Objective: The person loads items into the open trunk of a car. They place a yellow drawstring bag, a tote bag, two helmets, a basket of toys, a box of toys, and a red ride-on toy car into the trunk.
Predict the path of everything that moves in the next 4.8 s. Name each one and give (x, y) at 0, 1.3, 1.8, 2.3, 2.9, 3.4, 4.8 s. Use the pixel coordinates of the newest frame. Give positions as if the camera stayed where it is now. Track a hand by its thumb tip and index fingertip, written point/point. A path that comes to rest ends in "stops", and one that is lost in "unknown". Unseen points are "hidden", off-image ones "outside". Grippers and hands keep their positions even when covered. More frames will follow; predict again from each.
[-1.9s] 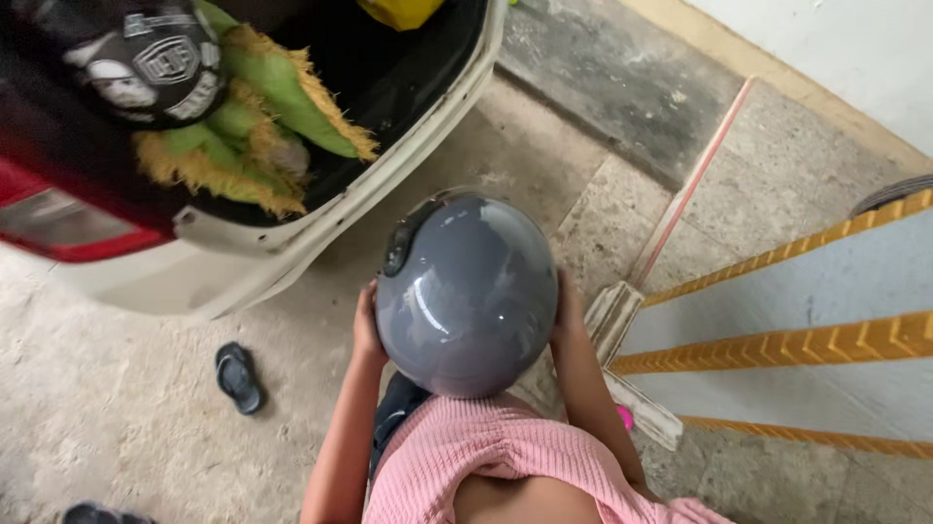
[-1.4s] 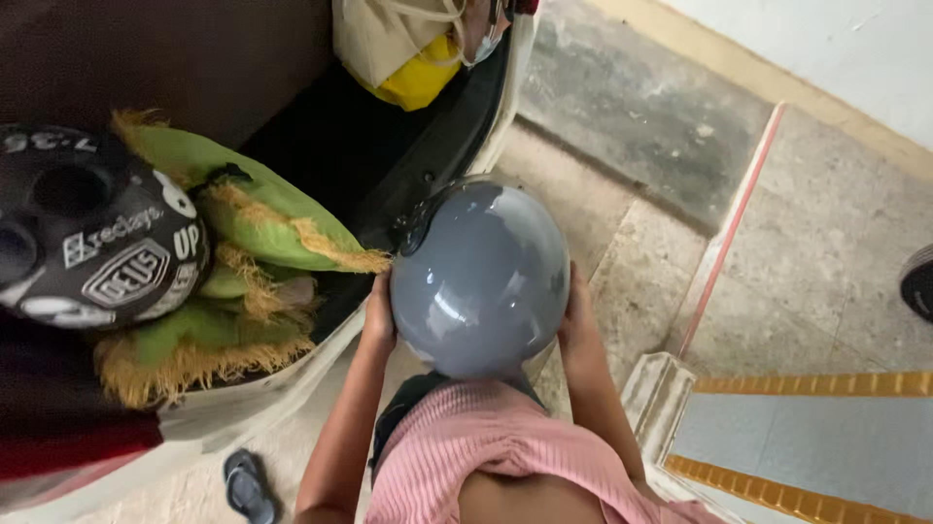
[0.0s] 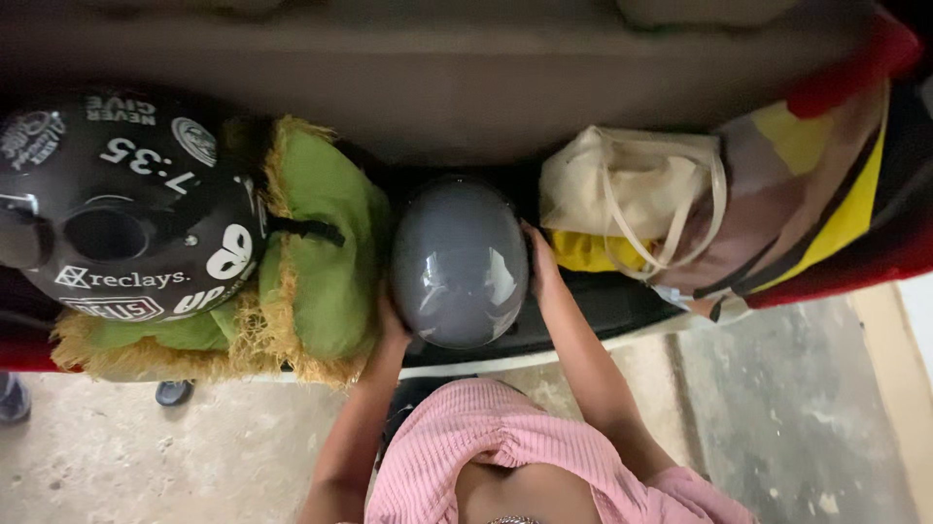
glossy gray helmet: (459, 263) (442, 223) (445, 214) (447, 215) (446, 218) (446, 218) hidden
left hand: (386, 275)/(413, 264) (374, 232)/(391, 226) (421, 221)/(401, 205) (423, 212)/(401, 194) (470, 262)/(457, 233) (568, 295)/(566, 259) outside
right hand: (526, 222)/(510, 225) (490, 174)/(480, 182) (506, 209)/(504, 201) (505, 221)/(506, 213) (574, 264)/(567, 257) (626, 315)/(615, 314) outside

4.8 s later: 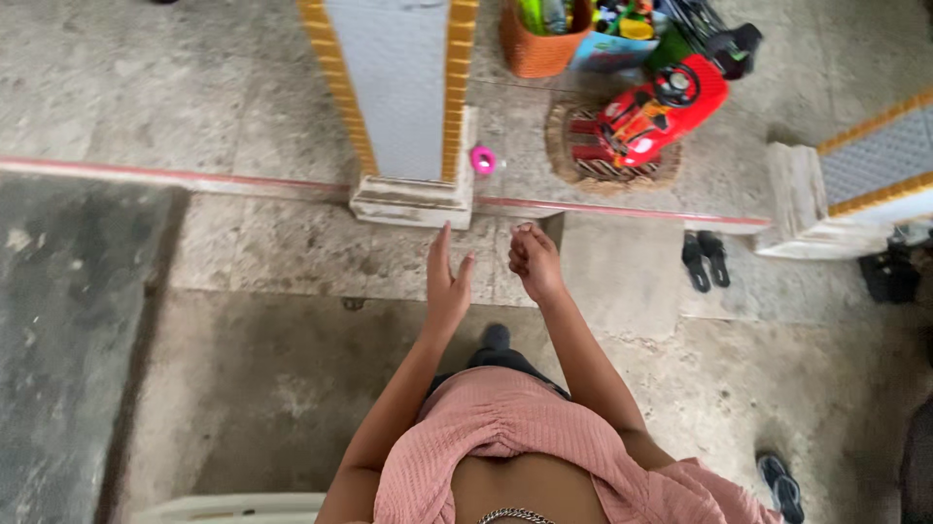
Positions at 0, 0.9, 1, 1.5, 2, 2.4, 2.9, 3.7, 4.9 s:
orange plastic basket of toys: (544, 35) (544, 35) (544, 35) (544, 35) (544, 35) (544, 35) (544, 35) (547, 71) (600, 154)
left hand: (471, 255)/(450, 224) (602, 187)/(591, 164) (604, 170)/(594, 149) (617, 77)/(613, 64) (599, 39)/(595, 31) (566, 11)/(565, 19) (532, 19)/(526, 35) (501, 15)/(491, 31) (561, 133)/(555, 136)
right hand: (518, 230)/(524, 240) (688, 213)/(684, 234) (683, 193)/(680, 213) (654, 77)/(656, 89) (638, 45)/(642, 55) (619, 13)/(621, 20) (577, 12)/(571, 26) (587, 69)/(590, 69) (709, 63)/(726, 45)

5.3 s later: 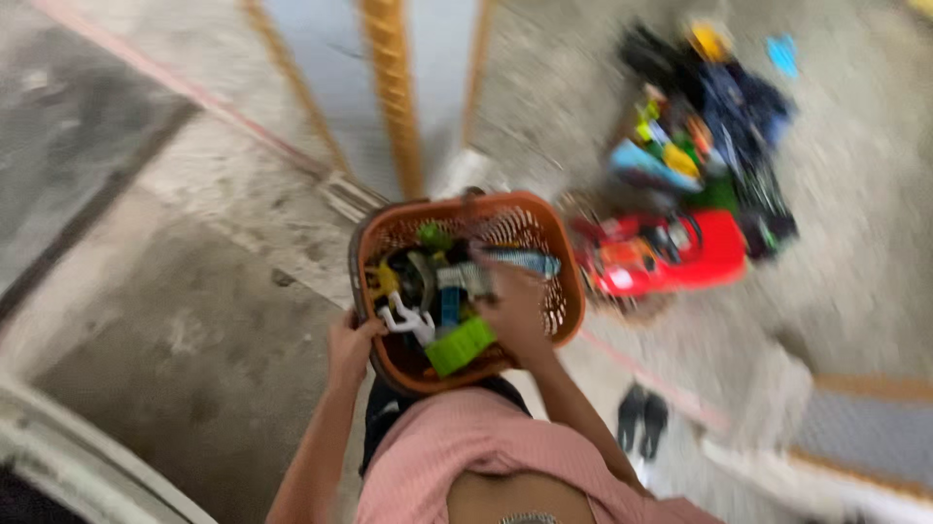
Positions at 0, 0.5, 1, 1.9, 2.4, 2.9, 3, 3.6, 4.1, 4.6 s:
orange plastic basket of toys: (466, 291) (332, 331) (169, 388) outside outside (0, 518) outside (10, 507) stops
left hand: (380, 320)/(378, 313) (249, 454)/(236, 439) outside outside outside outside outside outside outside outside
right hand: (479, 301)/(480, 255) (388, 250)/(386, 241) (158, 272)/(165, 269) outside outside outside outside outside outside outside

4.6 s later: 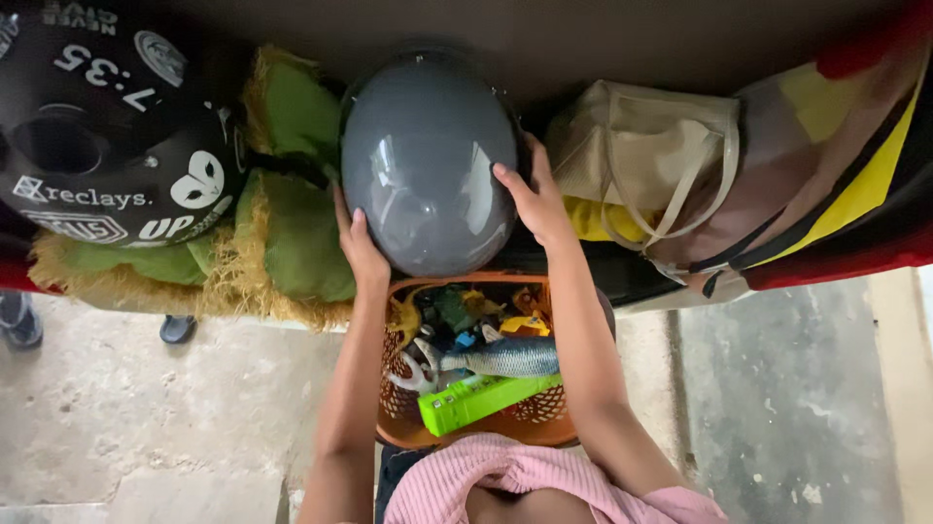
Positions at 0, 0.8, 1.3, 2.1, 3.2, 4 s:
glossy gray helmet: (430, 164) (442, 348) (445, 352) (441, 331) (406, 171) (420, 162)
orange plastic basket of toys: (488, 361) (488, 361) (488, 361) (519, 319) (501, 192) (501, 189)
left hand: (358, 208)/(339, 182) (326, 426)/(311, 357) (353, 364)/(353, 335) (342, 341)/(361, 322) (314, 155)/(342, 157) (326, 144)/(347, 155)
right hand: (498, 164)/(523, 130) (566, 381)/(584, 309) (533, 351)/(546, 314) (597, 322)/(601, 311) (570, 178)/(577, 169) (575, 176)/(579, 174)

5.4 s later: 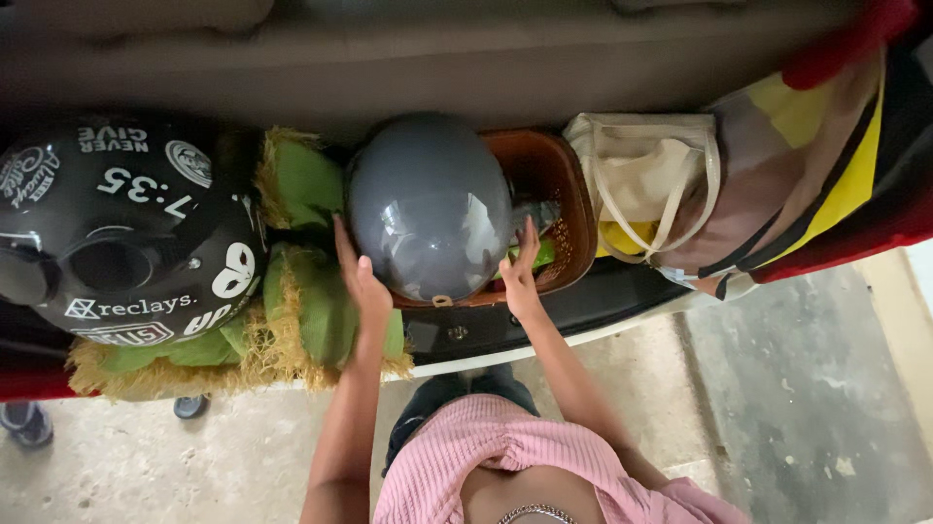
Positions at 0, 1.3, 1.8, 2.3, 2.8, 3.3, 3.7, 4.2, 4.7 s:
left hand: (365, 250)/(340, 214) (385, 421)/(352, 386) outside outside outside outside outside outside outside
right hand: (503, 257)/(528, 218) (527, 282)/(546, 227) (389, 407)/(367, 376) outside outside outside outside outside outside

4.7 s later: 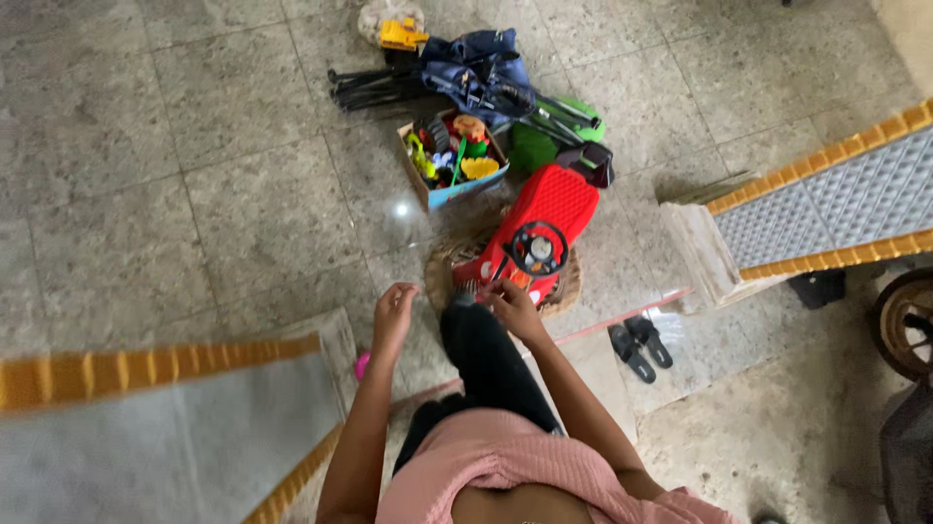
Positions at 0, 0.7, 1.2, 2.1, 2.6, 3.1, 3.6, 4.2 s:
blue cardboard box of toys: (453, 157) (453, 157) (446, 186) (400, 264) (398, 294) (427, 380) (422, 378) (436, 393)
left hand: (410, 288)/(415, 292) (435, 186)/(424, 197) (428, 229)/(419, 230) (391, 310)/(382, 316) (364, 333)/(359, 336) (384, 455)/(384, 459) (410, 432)/(409, 435) (429, 439)/(428, 439)
right hand: (489, 297)/(488, 296) (473, 216)/(469, 213) (490, 213)/(501, 208) (442, 245)/(443, 236) (450, 267)/(452, 261) (489, 328)/(488, 318) (443, 329)/(447, 324) (373, 370)/(373, 370)

